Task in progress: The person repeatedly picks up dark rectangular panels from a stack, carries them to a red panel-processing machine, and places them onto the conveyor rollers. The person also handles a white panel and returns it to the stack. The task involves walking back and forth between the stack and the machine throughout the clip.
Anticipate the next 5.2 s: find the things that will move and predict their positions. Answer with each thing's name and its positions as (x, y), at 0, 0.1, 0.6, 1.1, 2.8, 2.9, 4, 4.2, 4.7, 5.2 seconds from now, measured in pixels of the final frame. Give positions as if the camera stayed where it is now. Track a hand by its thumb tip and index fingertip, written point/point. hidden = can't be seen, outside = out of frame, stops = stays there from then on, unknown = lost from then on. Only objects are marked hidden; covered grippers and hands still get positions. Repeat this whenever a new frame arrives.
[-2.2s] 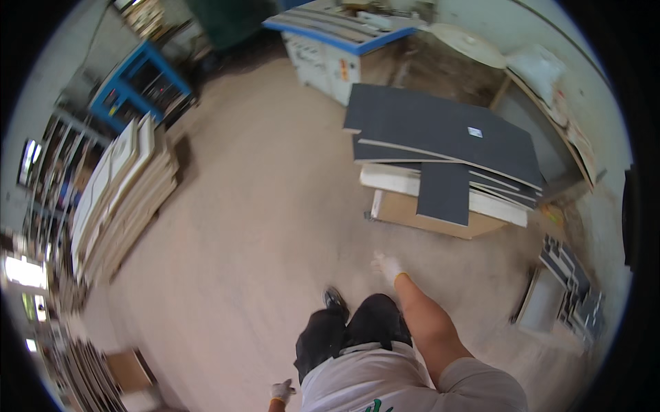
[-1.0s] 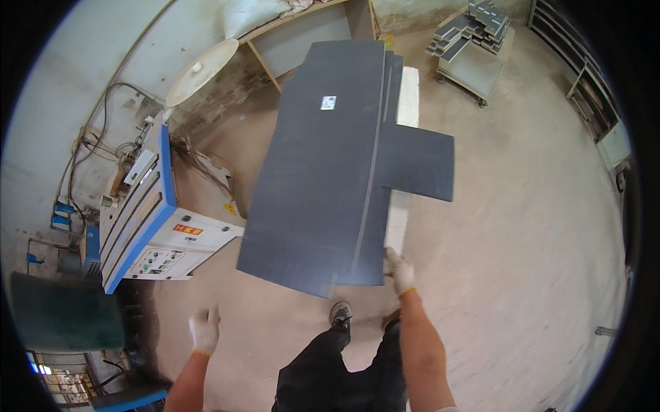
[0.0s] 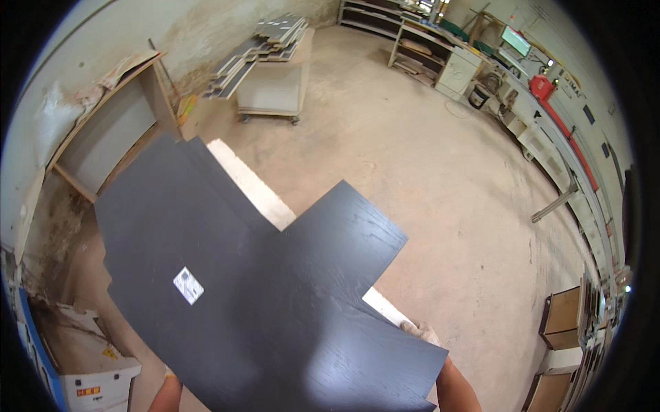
wheeled wooden cart with white top and stacked panels: (253, 278) (252, 279) (279, 252) (320, 209) (440, 116) (441, 116) (444, 112) (441, 112) (442, 112) (449, 107)
dark notched rectangular panel with label: (222, 309) (217, 303) (247, 259) (316, 189) (455, 90) stops
dark L-shaped panel with label: (325, 252) (323, 249) (360, 244) (415, 198) (484, 101) (485, 101) (487, 95) (487, 95) (487, 97) (494, 88)
left hand: (162, 310)/(181, 310) (164, 303)/(182, 304) (177, 273)/(194, 277) (225, 213)/(241, 219) (409, 101)/(412, 108) (411, 100)/(414, 106) (424, 89)/(428, 95) (423, 88)/(427, 94) (422, 88)/(427, 93) (444, 83)/(437, 86)
right hand: (403, 325)/(397, 326) (405, 325)/(399, 327) (415, 331)/(409, 338) (439, 303)/(430, 311) (490, 136)/(487, 142) (490, 135)/(487, 141) (488, 123)/(487, 129) stops

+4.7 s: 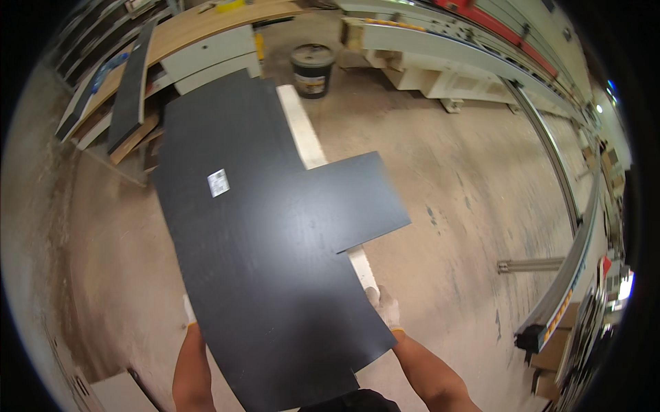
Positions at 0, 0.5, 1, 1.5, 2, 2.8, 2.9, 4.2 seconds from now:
wheeled wooden cart with white top and stacked panels: (263, 206) (267, 216) (260, 226) stops
dark notched rectangular panel with label: (247, 221) (249, 227) (252, 228) (282, 220) (361, 105) (475, 80) (473, 82) (473, 71)
dark L-shaped panel with label: (345, 204) (365, 199) stops
left hand: (193, 286)/(207, 281) (210, 338)/(208, 348) (257, 340)/(252, 363) (286, 323)/(300, 341) (384, 224)/(373, 254) (484, 103)/(479, 132) (485, 100)/(481, 129) (416, 17)/(407, 36)
right hand: (371, 289)/(376, 288) (378, 290)/(379, 291) (360, 293)/(373, 294) (421, 237)/(422, 252) (514, 166)/(506, 188) (550, 138)/(545, 142) (559, 147)/(553, 151) (549, 171)/(534, 180)

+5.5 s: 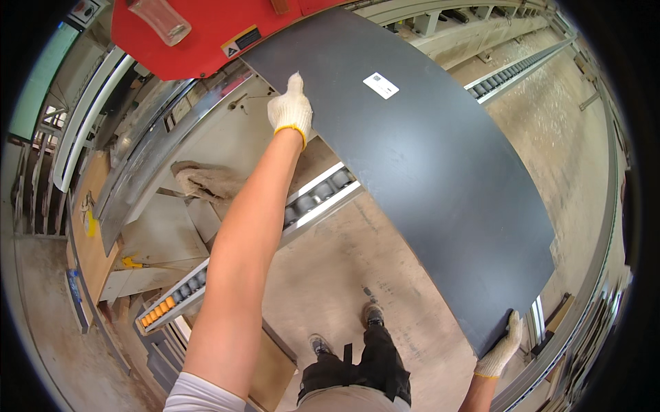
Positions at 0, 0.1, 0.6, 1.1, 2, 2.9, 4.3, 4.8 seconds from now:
dark notched rectangular panel with label: (433, 154) (442, 146) (483, 87) hidden hidden (554, 40) stops
dark notched rectangular panel with label: (194, 410) (194, 410) (194, 410) (207, 410) outside (192, 410) (157, 209) (392, 130)
left hand: (297, 74)/(301, 103) (310, 65)/(308, 91) (367, 324)/(354, 314) outside outside (231, 378)/(243, 376) (195, 168)/(207, 200) (245, 113)/(263, 131)
right hand: (518, 313)/(510, 303) (526, 300)/(521, 292) (564, 222)/(557, 218) (402, 286)/(400, 282) (256, 388)/(273, 381) (342, 342)/(357, 333) (358, 366)/(349, 387) (418, 312)/(408, 336)

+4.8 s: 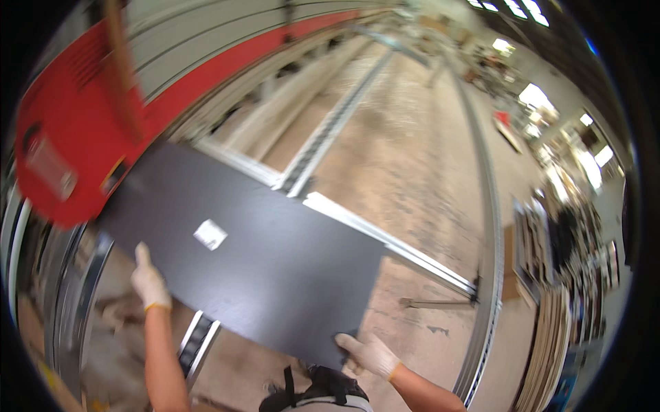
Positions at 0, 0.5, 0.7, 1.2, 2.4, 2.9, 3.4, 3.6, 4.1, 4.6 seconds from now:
dark notched rectangular panel with label: (247, 247) (364, 214) (451, 226) (468, 130) stops
left hand: (140, 241)/(158, 250) (205, 203)/(194, 222) (272, 271)/(253, 286) outside outside outside outside outside outside outside
right hand: (341, 337)/(347, 355) (367, 259)/(367, 276) (370, 228)/(371, 242) (339, 325)/(340, 320) (338, 375)/(342, 371) (348, 370)/(351, 370) (317, 352)/(318, 348) (298, 379)/(300, 376) outside outside

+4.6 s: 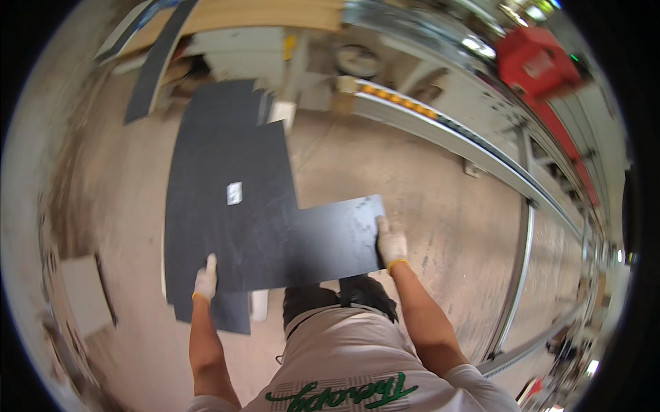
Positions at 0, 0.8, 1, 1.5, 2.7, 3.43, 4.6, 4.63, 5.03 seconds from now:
dark L-shaped panel with label: (263, 227) (481, 128) (486, 117) (481, 109) (468, 86) (479, 96) (547, 156) (546, 156) (588, 205)
left hand: (211, 254)/(212, 272) (371, 126)/(336, 143) (393, 108)/(358, 118) (407, 65)/(395, 80) (410, 70)/(395, 88) (441, 81)/(427, 93) (512, 118)/(497, 125) (513, 119)/(498, 126) (526, 140)/(516, 141)
right hand: (380, 217)/(384, 228) (515, 191)/(506, 203) (515, 176)/(508, 187) (478, 181)/(468, 193) (472, 93)/(478, 115) (491, 102)/(497, 122) (515, 163)/(524, 163) (514, 166)/(523, 166) (490, 192)/(497, 190)

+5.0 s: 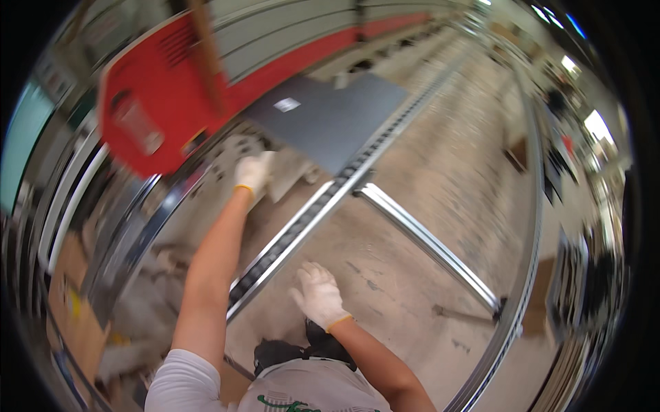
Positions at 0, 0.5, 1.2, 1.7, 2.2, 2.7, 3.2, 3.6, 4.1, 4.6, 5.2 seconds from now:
dark notched wood-grain panel with label: outside outside outside outside (204, 396) (223, 336) (258, 318) (255, 315) (261, 281) (302, 237) (360, 188)
left hand: (272, 158)/(268, 174) (212, 410)/outside outside outside outside outside (272, 404)/(279, 407) (150, 318)/(156, 324) (159, 256)/(171, 274) (194, 206)/(202, 229) (282, 223)/(277, 225)
right hand: (293, 293)/(300, 272) (291, 348)/(288, 336) outside outside outside/(251, 403) (307, 365)/(319, 357) (389, 394)/(405, 382) outside/(344, 406) (361, 404)/outside (411, 358)/(409, 350) (460, 276)/(457, 271)

